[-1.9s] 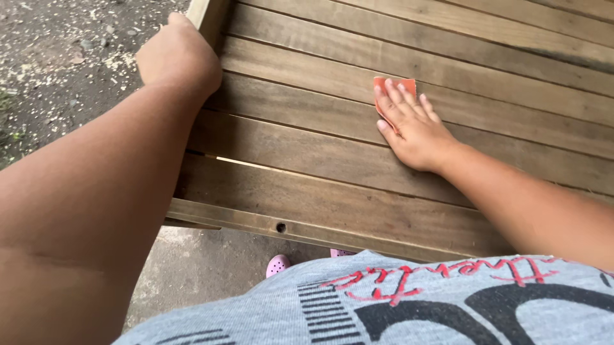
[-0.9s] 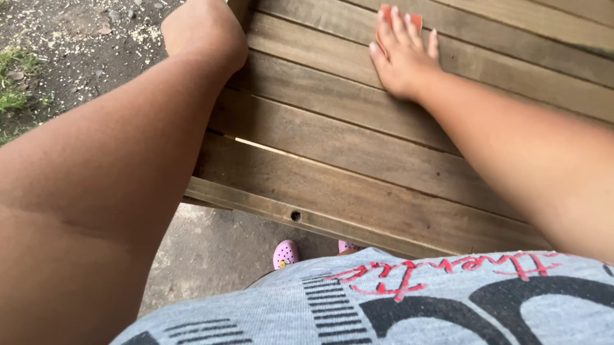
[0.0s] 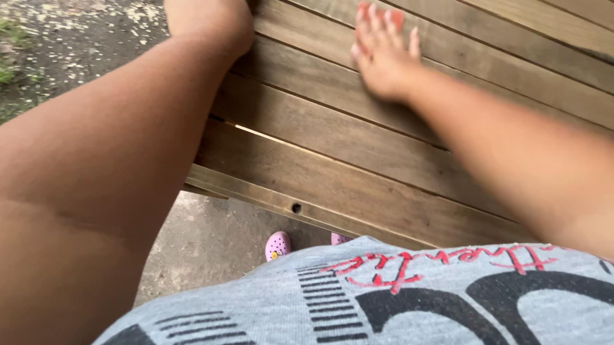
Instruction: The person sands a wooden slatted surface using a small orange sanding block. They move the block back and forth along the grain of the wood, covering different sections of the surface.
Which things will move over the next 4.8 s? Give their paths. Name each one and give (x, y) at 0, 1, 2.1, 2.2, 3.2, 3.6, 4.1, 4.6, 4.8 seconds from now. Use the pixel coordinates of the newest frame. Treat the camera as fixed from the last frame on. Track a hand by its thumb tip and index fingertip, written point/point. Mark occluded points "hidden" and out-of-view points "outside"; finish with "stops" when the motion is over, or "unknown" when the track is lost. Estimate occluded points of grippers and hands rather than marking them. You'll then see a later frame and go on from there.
orange sanding block: (379, 29) (335, 39) (293, 6) (290, 31) (360, 64) (306, 3) (321, 33) (347, 42) (287, 24)
left hand: outside/(230, 3) outside/(227, 10) (233, 3)/(230, 10) (236, 2)/(232, 9) outside (320, 5)/(322, 5) (335, 53)/(347, 14) (353, 67)/(365, 41) (304, 48)/(319, 4)
right hand: (354, 52)/(362, 13) (317, 73)/(314, 31) (271, 38)/outside (275, 66)/(269, 21) (386, 33)/(348, 36) (424, 53)/(414, 57) (488, 69)/(515, 42) (484, 67)/(510, 40) (484, 68)/(510, 41)

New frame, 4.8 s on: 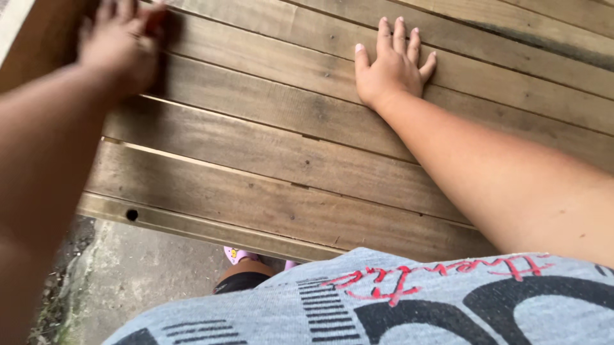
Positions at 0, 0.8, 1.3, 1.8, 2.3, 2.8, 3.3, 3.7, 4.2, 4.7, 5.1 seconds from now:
orange sanding block: (129, 21) (245, 84) (105, 69) (152, 94) (111, 88) (95, 93) (246, 106) (298, 111) (152, 61) (159, 69) (279, 116)
left hand: (158, 45)/outside (248, 113)/(282, 81) (133, 87)/(138, 44) (172, 128)/(193, 77) (149, 102)/(155, 52) (139, 112)/(138, 64) (252, 153)/(272, 102) (291, 131)/(311, 98) (178, 78)/(192, 32) (172, 102)/(194, 51) (282, 145)/(308, 114)

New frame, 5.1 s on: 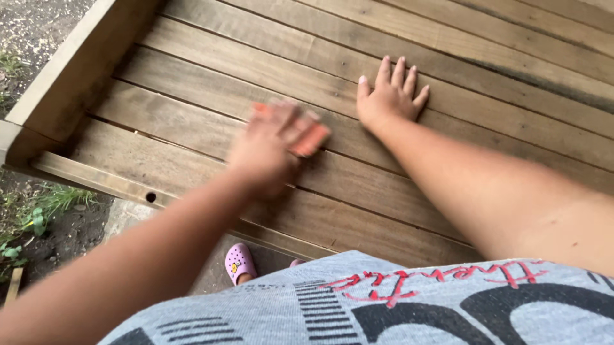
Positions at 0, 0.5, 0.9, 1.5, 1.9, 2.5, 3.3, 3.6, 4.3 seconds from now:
orange sanding block: (290, 130) (194, 82) (181, 44) (210, 43) (325, 91) (329, 74) (194, 12) (320, 68) (329, 85)
left hand: (290, 156)/(316, 131) (210, 118)/(232, 70) (199, 71)/(215, 27) (230, 78)/(245, 42) (315, 109)/(342, 77) (329, 100)/(352, 72) (216, 43)/(226, 31) (320, 91)/(344, 61) (333, 107)/(355, 75)
right hand: (361, 80)/(388, 55) (340, 103)/(363, 70) (351, 97)/(376, 66) (361, 94)/(379, 66) (362, 93)/(379, 65) (368, 93)/(379, 65) stops

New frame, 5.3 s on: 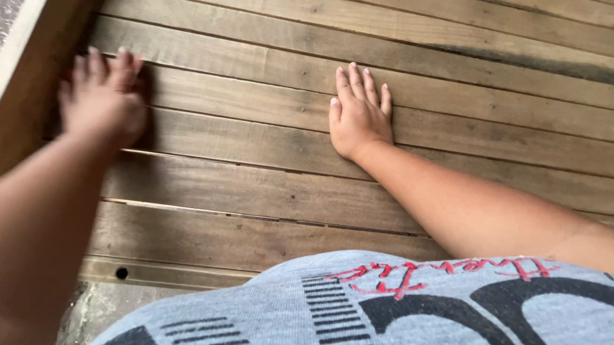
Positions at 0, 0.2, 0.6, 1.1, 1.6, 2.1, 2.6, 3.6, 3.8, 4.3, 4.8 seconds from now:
orange sanding block: (107, 77) (275, 117) (100, 90) (88, 103) (252, 124) (283, 146) (101, 81) (161, 165) (109, 157) (101, 188) (115, 229)
left hand: (142, 91)/(141, 45) (278, 145)/(288, 99) (138, 103)/(138, 60) (129, 122)/(130, 72) (243, 162)/(265, 120) (271, 172)/(294, 128) (122, 90)/(133, 84) unknown
right hand: (335, 101)/(341, 69) (335, 101)/(341, 69) (334, 100)/(341, 67) (334, 99)/(340, 66) (334, 99)/(341, 66) (334, 98)/(341, 66) (314, 92)/(332, 54) (189, 197)/(157, 171) (136, 189)/(105, 165) (139, 206)/(103, 198) (158, 241)/(117, 247)

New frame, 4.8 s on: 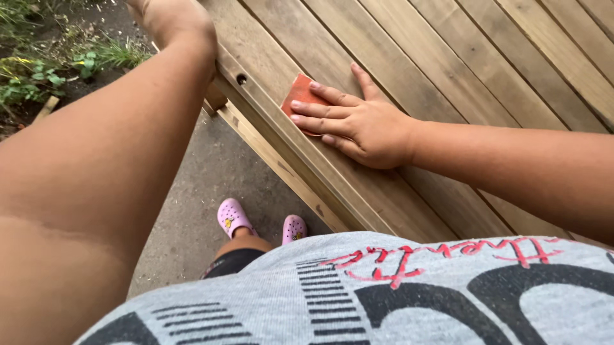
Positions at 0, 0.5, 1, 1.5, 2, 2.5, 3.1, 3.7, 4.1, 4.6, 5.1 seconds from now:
orange sanding block: (307, 103) (213, 4) (237, 38) (264, 66) (225, 28) (206, 2) (208, 3) outside (235, 32) (216, 7) (215, 9)
right hand: (327, 137)/(295, 118) (220, 51)/(204, 33) (254, 78)/(225, 52) (274, 105)/(246, 75) (238, 70)/(213, 39) (220, 50)/(192, 20) (225, 51)/(191, 16) (255, 5)/outside (252, 79)/(226, 52) (234, 55)/(207, 29) (234, 54)/(206, 28)

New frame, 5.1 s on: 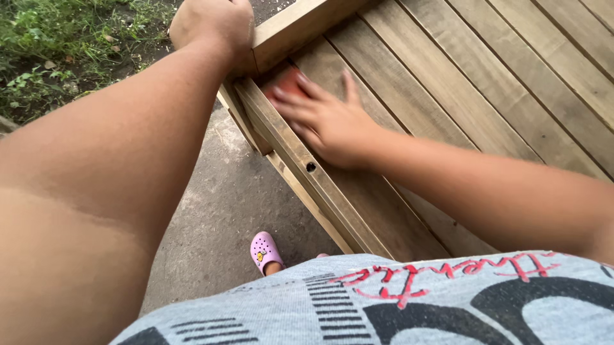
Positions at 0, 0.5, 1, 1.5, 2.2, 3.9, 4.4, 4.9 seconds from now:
orange sanding block: (288, 89) (323, 129) (338, 138) (313, 102) (346, 129) (324, 123) (394, 204) (411, 221)
left hand: outside/(223, 15) outside/(227, 15) outside/(231, 15) outside/(229, 12) (256, 7)/(256, 7) (274, 56)/(259, 5) (354, 90)/(335, 89) unknown
right hand: (300, 129)/(277, 104) (331, 167)/(306, 140) (344, 173)/(319, 144) (316, 136)/(296, 104) (347, 169)/(330, 132) (334, 160)/(308, 133) (408, 250)/(381, 219) (424, 265)/(395, 234)

